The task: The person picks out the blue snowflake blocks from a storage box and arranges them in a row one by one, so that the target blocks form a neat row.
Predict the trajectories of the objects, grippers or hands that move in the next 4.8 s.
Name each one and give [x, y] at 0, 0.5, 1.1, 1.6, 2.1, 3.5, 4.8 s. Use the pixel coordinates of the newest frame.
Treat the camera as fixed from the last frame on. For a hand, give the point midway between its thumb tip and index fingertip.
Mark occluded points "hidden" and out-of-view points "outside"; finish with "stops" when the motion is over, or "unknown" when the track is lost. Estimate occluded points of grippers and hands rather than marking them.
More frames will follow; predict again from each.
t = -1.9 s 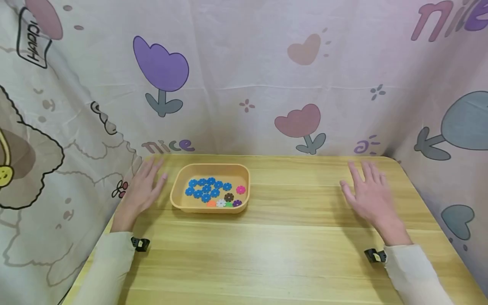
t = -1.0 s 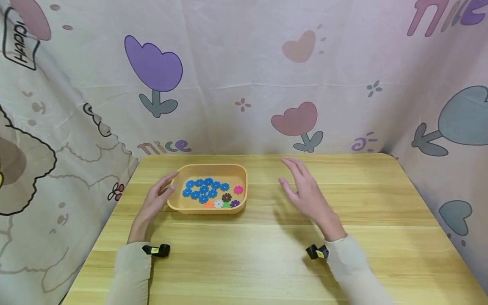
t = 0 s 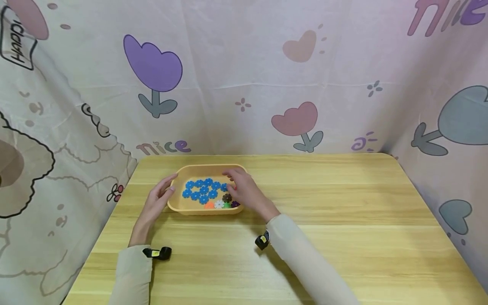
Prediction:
blue snowflake block: [224, 187] [224, 187] [224, 187] [223, 187] [222, 186] [215, 183] [233, 178]

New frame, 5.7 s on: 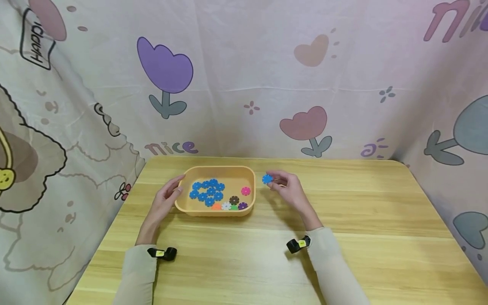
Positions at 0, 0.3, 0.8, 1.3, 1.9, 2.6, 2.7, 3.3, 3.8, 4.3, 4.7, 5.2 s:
right hand: [263, 180] [264, 184] [265, 188] [265, 189] [265, 188] [261, 180] [259, 179] [238, 178] [218, 181] [214, 185] stops

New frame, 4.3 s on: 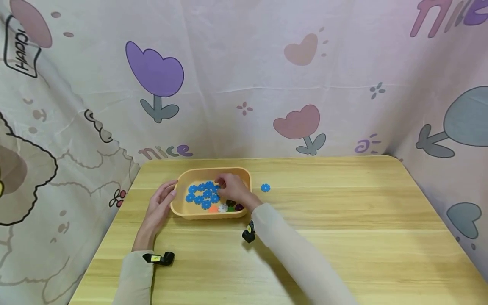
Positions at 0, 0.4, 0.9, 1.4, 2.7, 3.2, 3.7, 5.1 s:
blue snowflake block: [217, 189] [216, 189] [216, 189] [216, 185] [254, 181] [269, 177] [274, 184] [276, 187]
right hand: [210, 188] [209, 190] [210, 191] [210, 184] [250, 182] [265, 179] [271, 185] [272, 189]

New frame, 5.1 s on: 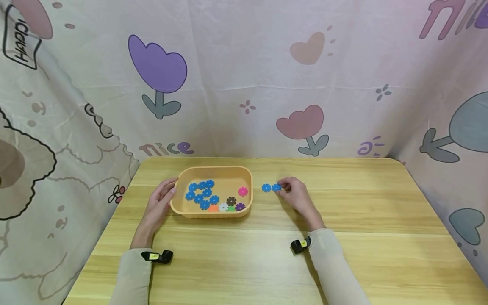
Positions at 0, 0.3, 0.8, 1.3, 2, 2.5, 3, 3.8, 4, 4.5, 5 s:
blue snowflake block: [214, 200] [214, 200] [214, 200] [214, 200] [214, 200] [214, 200] [214, 198] [213, 188] [219, 187] [231, 185] [247, 184]
right hand: [273, 189] [273, 189] [269, 183] [247, 182] [214, 189] [208, 196] [206, 202] [206, 185] [209, 185] [223, 185] [240, 186]

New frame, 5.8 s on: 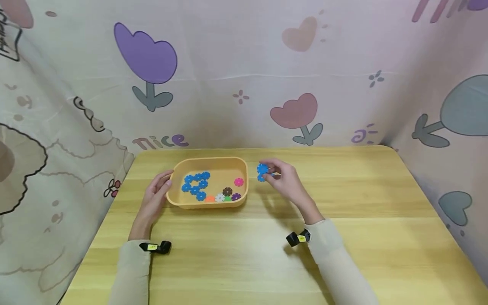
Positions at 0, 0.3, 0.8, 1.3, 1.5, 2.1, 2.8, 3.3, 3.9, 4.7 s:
blue snowflake block: [262, 169] [272, 166] [286, 170] [285, 176] [284, 177] stops
right hand: [257, 170] [266, 167] [281, 171] [279, 176] [278, 177] [278, 178] [277, 178] [278, 174] [245, 172] [202, 183]

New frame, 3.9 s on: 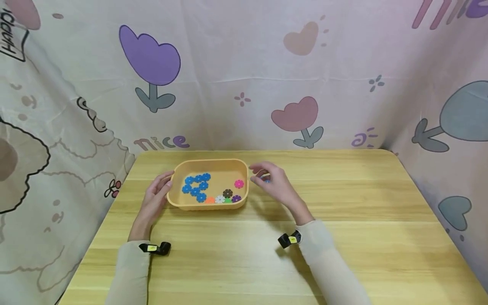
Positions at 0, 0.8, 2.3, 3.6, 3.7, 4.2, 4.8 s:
blue snowflake block: [201, 197] [201, 197] [202, 194] [224, 177] [227, 176] [244, 176] [268, 175]
right hand: [246, 174] [203, 184] [194, 191] [215, 178] [219, 178] [238, 178] [263, 178]

